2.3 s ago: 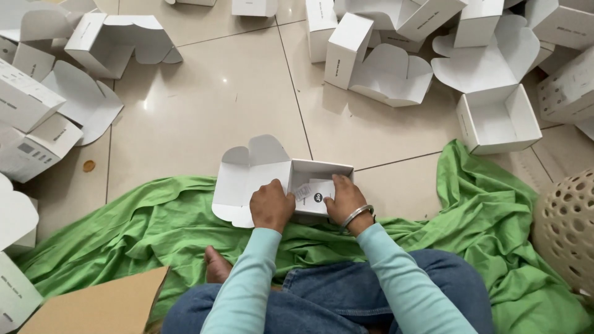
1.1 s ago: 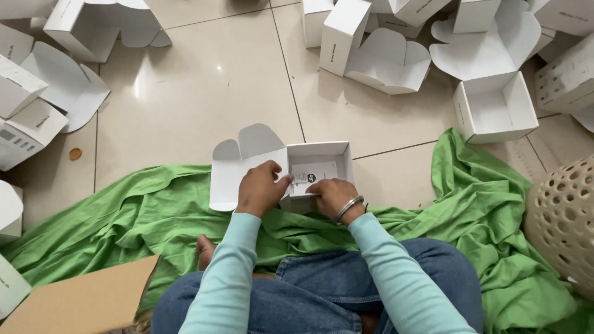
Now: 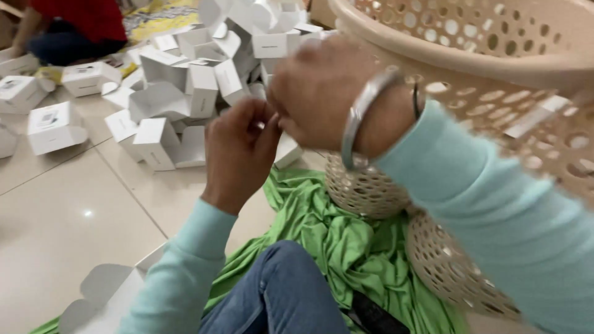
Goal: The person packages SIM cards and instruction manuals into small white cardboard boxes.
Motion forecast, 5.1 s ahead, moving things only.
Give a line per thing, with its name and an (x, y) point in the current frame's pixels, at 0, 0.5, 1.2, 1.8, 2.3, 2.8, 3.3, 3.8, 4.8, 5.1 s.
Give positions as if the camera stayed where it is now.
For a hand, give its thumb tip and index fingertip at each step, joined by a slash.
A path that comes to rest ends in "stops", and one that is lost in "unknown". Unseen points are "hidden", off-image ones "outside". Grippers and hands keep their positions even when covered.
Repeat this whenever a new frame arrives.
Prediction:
white folded cardboard insert: hidden hidden hidden outside (520, 193) (383, 141) (128, 266) (147, 271) (149, 267) (157, 266)
beige perforated laundry basket: (492, 139) outside outside outside outside stops
left hand: (278, 120)/(275, 120) outside (551, 262)/(545, 251) outside (583, 189)/outside (331, 220)/(306, 185) (110, 284)/(126, 267) (141, 285)/(123, 283) (136, 273)/(134, 275) (129, 277)/(134, 276)
right hand: (285, 125)/(298, 113) outside (520, 274)/(522, 261) outside unknown

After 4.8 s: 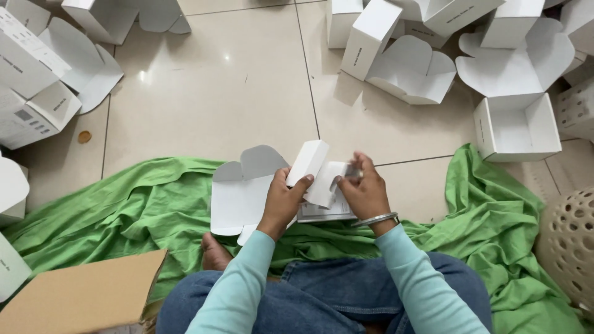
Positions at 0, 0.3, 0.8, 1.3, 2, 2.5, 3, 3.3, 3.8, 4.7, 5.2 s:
white cardboard box with hinged lid: (265, 197) (265, 197) (291, 192) (289, 192) (289, 191) (299, 192) (300, 191) (329, 192) stops
white folded cardboard insert: (317, 173) (324, 177) (328, 193) (320, 193) (321, 191) (318, 187) (333, 189) (342, 201) (342, 201) hidden hidden
beige perforated laundry basket: (568, 246) (568, 246) (568, 246) (568, 246) (568, 246) (568, 246) (568, 246) (568, 246) hidden outside outside
left hand: (310, 175)/(300, 170) (304, 175)/(301, 172) (306, 196)/(298, 184) (306, 182)/(287, 184) (302, 193)/(289, 186) (311, 197)/(298, 182) (333, 192)/(321, 183) (534, 246)/(516, 254) unknown
right hand: (336, 180)/(351, 153) (340, 172)/(366, 162) (349, 184)/(349, 165) (336, 188)/(341, 166) (346, 179)/(345, 175) (318, 204)/(325, 196) (338, 207)/(346, 199) (532, 296)/(540, 277) unknown

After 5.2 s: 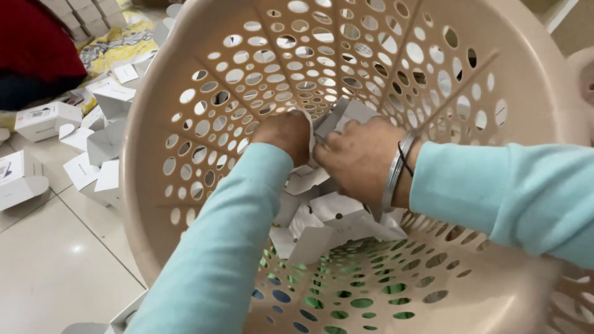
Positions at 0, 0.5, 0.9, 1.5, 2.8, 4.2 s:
white cardboard tray insert with holes: (308, 148) (307, 178) (271, 146) (312, 131) (183, 21) (120, 326)
beige perforated laundry basket: (339, 172) (364, 184) (363, 164) (373, 167) (267, 245) (267, 245)
left hand: (299, 144)/(297, 130) (285, 168)/(285, 163) (253, 148)/(252, 145) (299, 136)/(288, 135) (160, 30)/(185, 34) outside
right hand: (334, 192)/(322, 156) (345, 205)/(345, 159) (387, 103)/(375, 57) (390, 258)/(387, 267) (284, 126)/outside (137, 318)/(134, 311)

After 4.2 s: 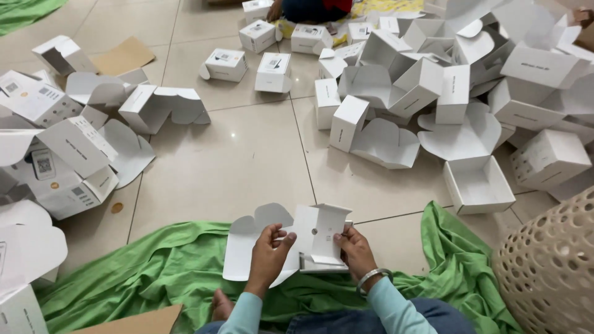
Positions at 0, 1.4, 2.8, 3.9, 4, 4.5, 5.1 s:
white cardboard box with hinged lid: (265, 246) (265, 246) (265, 246) (283, 254) (284, 255) (294, 253) (292, 240)
white cardboard tray insert with holes: (320, 234) (317, 251) (325, 244) (309, 253) (309, 253) (311, 255) (316, 236)
left hand: (293, 235)/(281, 225) (321, 241)/(304, 211) (325, 243)/(305, 216) (287, 266)/(278, 251) (288, 263)/(279, 251) (300, 269)/(287, 249) (319, 268)/(296, 274)
right hand: (336, 238)/(332, 229) (322, 254)/(327, 235) (324, 269)/(334, 211) (315, 287)/(304, 228) (315, 286)/(306, 234) (314, 264)/(326, 268) (334, 235)/(333, 212)

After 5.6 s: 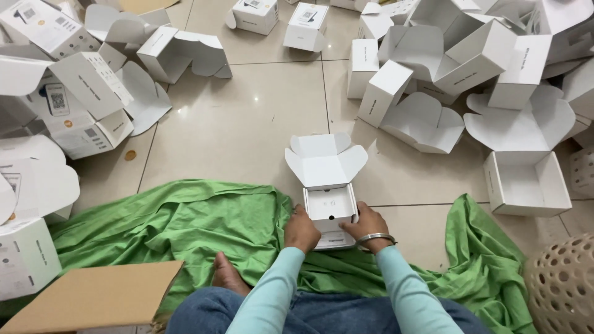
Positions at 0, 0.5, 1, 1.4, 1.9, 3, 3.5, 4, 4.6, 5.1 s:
white cardboard box with hinged lid: (329, 193) (323, 194) (326, 194) (335, 197) (339, 198) (333, 196) (333, 211) (335, 213) (335, 225) (333, 223)
left hand: (311, 228)/(300, 210) (306, 181)/(291, 185) (281, 183)/(304, 179) (301, 192)/(308, 191) (317, 201)/(313, 199) (308, 186)/(311, 180) (296, 188)/(304, 190) (298, 190)/(309, 197) (322, 206)/(313, 201) (326, 221)/(311, 215)
right hand: (340, 229)/(351, 206) (358, 192)/(357, 201) (372, 175)/(343, 179) (371, 194)/(367, 188) (360, 209)/(363, 197) (368, 195)/(363, 187) (385, 191)/(366, 197) (390, 194)/(373, 210) (364, 208)/(364, 215) (345, 224)/(369, 201)

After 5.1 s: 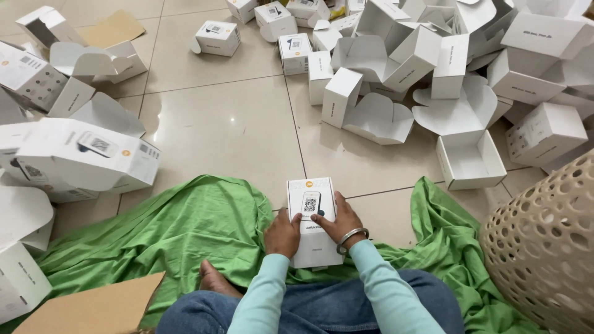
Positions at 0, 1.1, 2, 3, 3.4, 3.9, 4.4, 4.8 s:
white cardboard box with hinged lid: (312, 221) (227, 38) stops
white cardboard box with hinged lid: (88, 156) (88, 156) (88, 156) (88, 156) outside (182, 210) (298, 240) (283, 233)
left hand: (299, 215)/(286, 212) (234, 119)/(199, 110) (256, 189)/(241, 173) (124, 196)/(80, 200) (132, 191)/(131, 196) (251, 167)/(250, 173) (290, 183)/(292, 186) (313, 235)/(305, 202)
right hand: (316, 215)/(335, 192) (284, 110)/(310, 91) (262, 194)/(261, 174) (138, 227)/(123, 193) (152, 227)/(139, 189) (276, 181)/(276, 164) (334, 222)/(344, 188) (319, 201)/(314, 195)

